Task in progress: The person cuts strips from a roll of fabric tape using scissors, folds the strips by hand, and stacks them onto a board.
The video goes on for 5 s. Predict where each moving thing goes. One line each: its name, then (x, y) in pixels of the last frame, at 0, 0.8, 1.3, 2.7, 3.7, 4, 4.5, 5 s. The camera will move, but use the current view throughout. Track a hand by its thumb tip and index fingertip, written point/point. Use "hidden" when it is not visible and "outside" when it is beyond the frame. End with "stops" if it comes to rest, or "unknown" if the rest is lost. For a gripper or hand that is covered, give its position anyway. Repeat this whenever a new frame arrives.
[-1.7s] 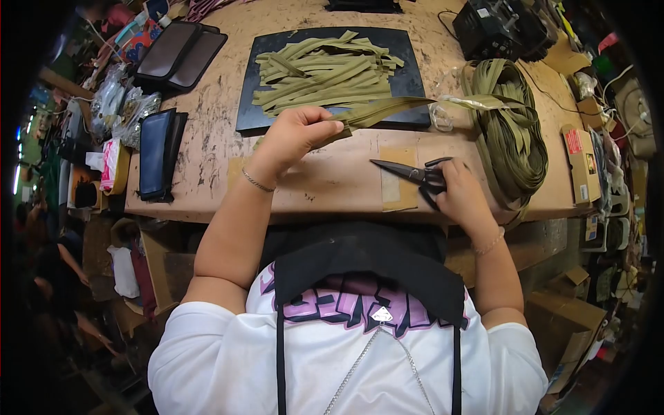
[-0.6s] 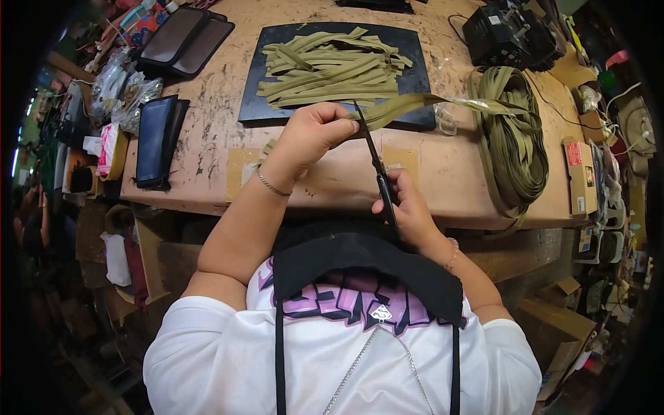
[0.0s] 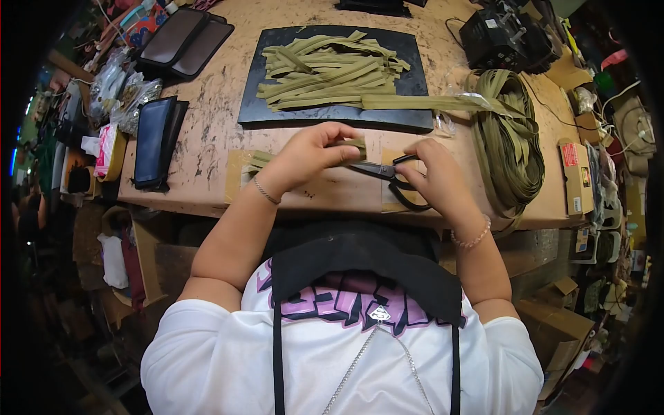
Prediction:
black-handled scissors: (392, 174) (374, 181) stops
olive fabric strip: (266, 160) (332, 84) (321, 70) (372, 174) (311, 128) (301, 131) (329, 151) (287, 167)
olive fabric strip: (349, 145) (322, 99) (322, 99) (322, 99) hidden hidden hidden hidden
left hand: (357, 151)/(360, 137) (279, 82)/(274, 77) (283, 67)/(283, 54) (372, 150)/(375, 129) (226, 108)/(227, 98) (217, 113)/(219, 104) (299, 132)/(280, 100) (359, 172)/(363, 163)
right hand: (403, 170)/(409, 151) (411, 129)/(413, 113) (435, 126)/(431, 97) (368, 175)/(362, 164) (386, 165)/(391, 160) (385, 162)/(386, 155) (377, 170)/(378, 166) (388, 168)/(388, 159)

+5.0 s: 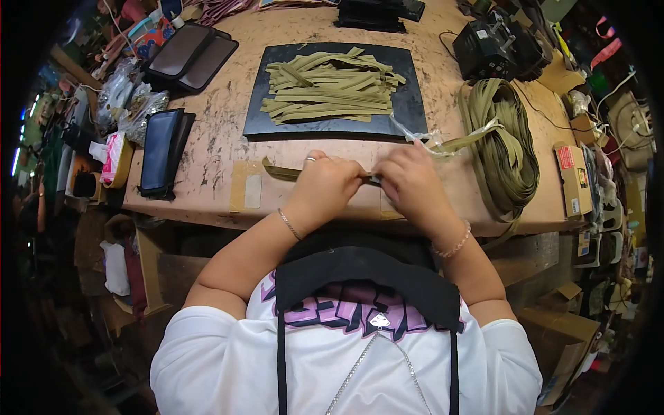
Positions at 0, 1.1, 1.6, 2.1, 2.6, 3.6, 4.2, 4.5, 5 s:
black-handled scissors: (373, 182) (392, 189) (382, 185) (394, 179) stops
olive fabric strip: (290, 174) (297, 187) (296, 199) (339, 154) (353, 130) (326, 95) (365, 187) (359, 174) (359, 181)
olive fabric strip: hidden hidden hidden (345, 150) (355, 124) (327, 112) hidden hidden hidden
left hand: (358, 179)/(362, 171) (359, 136)/(358, 141) (358, 143)/(359, 146) (352, 160)/(355, 146) (326, 144)/(330, 124) (283, 95)/(281, 93) (352, 180)/(354, 173) (353, 142)/(354, 135) (360, 143)/(355, 130)
right hand: (385, 175)/(385, 166) (393, 212)/(380, 201) (378, 204)/(379, 202) (408, 188)/(417, 172) (393, 124)/(392, 112) (485, 77)/(478, 71) (394, 157)/(378, 147) (377, 200)/(354, 188) (360, 202)/(353, 197)

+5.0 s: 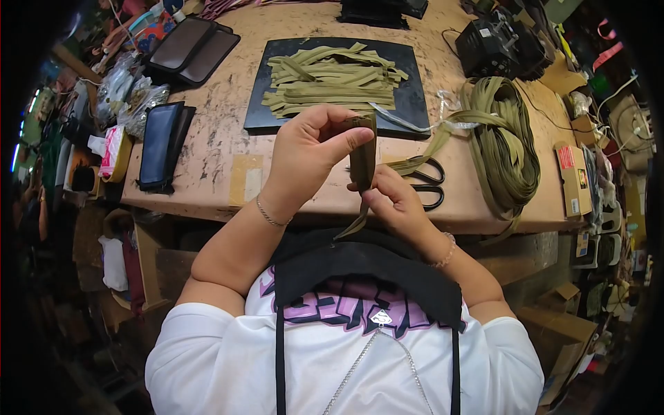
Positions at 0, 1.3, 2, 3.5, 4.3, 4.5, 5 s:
olive fabric strip: (362, 174) (307, 167) (295, 136) (284, 128) (322, 162) (283, 155) (272, 177)
left hand: (364, 136)/(359, 123) (231, 99)/(228, 98) (240, 90)/(229, 92) (205, 88)/(202, 91) (317, 144)/(305, 110) (358, 190)/(359, 167) (356, 170)/(350, 166)
right hand: (362, 196)/(355, 191) (368, 197)/(372, 188) (335, 192)/(326, 189) (363, 178)/(365, 174) (363, 179)/(368, 174) (363, 182)/(367, 177) (384, 167)/(388, 157)

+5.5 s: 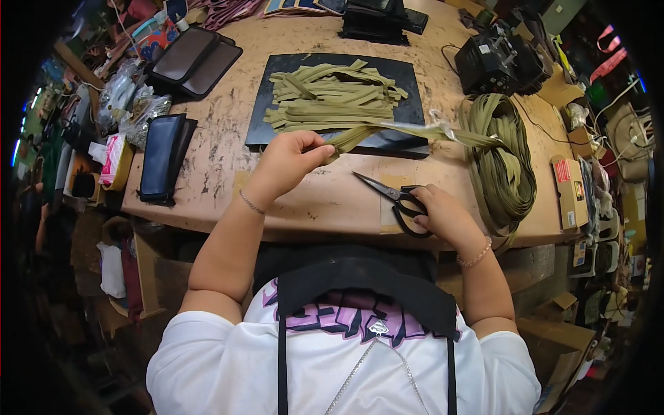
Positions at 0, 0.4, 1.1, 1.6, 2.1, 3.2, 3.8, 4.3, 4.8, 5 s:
black-handled scissors: (397, 197) (386, 207) (376, 200) (373, 199) (373, 199) (397, 187) stops
olive fabric strip: (328, 156) (320, 148) (325, 165) (327, 168) (329, 170) (357, 191) (334, 129) (336, 124) (335, 106) (334, 102)
olive fabric strip: hidden hidden hidden hidden hidden (358, 188) (341, 121) (341, 116) hidden hidden
left hand: (329, 151)/(325, 155) (323, 141)/(322, 146) (334, 153)/(335, 154) (336, 156)/(339, 155) (338, 154)/(340, 159) (350, 203)/(365, 163) (286, 131)/(290, 118) (294, 125)/(289, 128) (292, 110)/(292, 103) (284, 101)/(287, 89)
right hand: (419, 220)/(417, 196) (400, 234)/(398, 213) (366, 222)/(374, 208) (366, 217)/(372, 206) (370, 216)/(376, 211) (374, 187)/(374, 177) (391, 140)/(390, 126) (400, 144)/(400, 137) (391, 123)/(380, 110) (404, 113)/(403, 97)

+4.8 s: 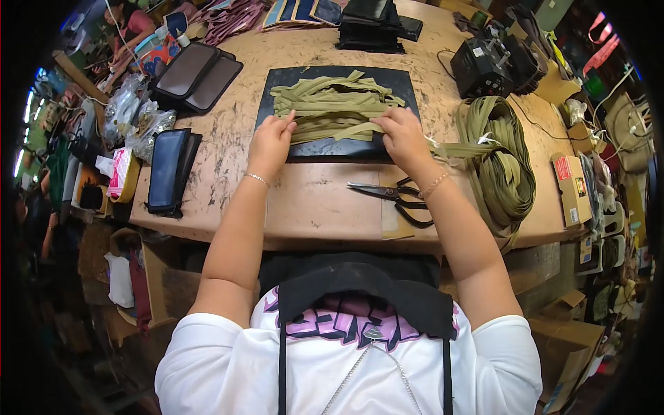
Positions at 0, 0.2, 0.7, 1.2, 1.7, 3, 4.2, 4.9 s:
black-handled scissors: (395, 194) (395, 194) (395, 194) (395, 194) (395, 194) (395, 194) (402, 205) (397, 213)
olive fabric strip: (334, 117) (332, 114) (368, 198) (368, 178) (372, 190) (301, 150) (336, 177) (349, 180)
left hand: (293, 123)/(292, 116) (285, 115)/(287, 104) (362, 192)/(364, 175) (369, 151)/(366, 136) (370, 156)/(369, 149) (229, 122)/(230, 122) (358, 161)/(354, 166) (369, 165)/(366, 169)
right hand: (388, 132)/(377, 119) (400, 121)/(398, 105) (393, 165)/(378, 155) (364, 183)/(369, 177) (366, 184)/(369, 185) (366, 176)/(373, 174) (419, 234)/(422, 215) (391, 229)/(388, 215)

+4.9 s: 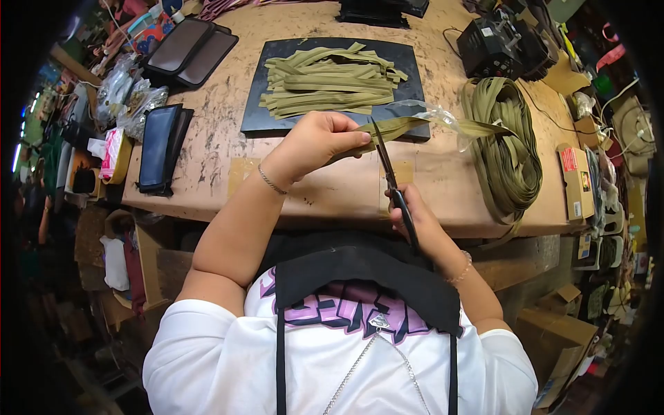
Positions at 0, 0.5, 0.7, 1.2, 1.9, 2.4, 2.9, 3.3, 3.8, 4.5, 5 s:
black-handled scissors: (395, 192) (386, 192) (384, 187) (391, 177) (398, 174) stops
olive fabric strip: (344, 155) (343, 159) (333, 165) (331, 153) (344, 102) (335, 95) (324, 89) (378, 180) (375, 166) (372, 169) (303, 124)
olive fabric strip: hidden hidden hidden (337, 143) (347, 97) (343, 91) hidden hidden hidden hidden hidden
left hand: (367, 139)/(363, 143) (362, 143)/(358, 148) (358, 147)/(354, 152) (343, 145)/(341, 147) (297, 116)/(296, 107) (287, 98)/(285, 94) (286, 79)/(284, 71) (361, 158)/(365, 148) (377, 151)/(376, 130) (368, 149)/(368, 145) (219, 94)/(225, 91)
right hand: (389, 209)/(387, 194) (382, 207)/(386, 201) (382, 207)/(388, 201) (398, 197)/(413, 179) (397, 112)/(396, 99) (378, 183)/(380, 177) (449, 73)/(446, 64) (370, 167)/(366, 161) (371, 177)/(364, 169) (358, 187)/(355, 178) (374, 167)/(381, 166)

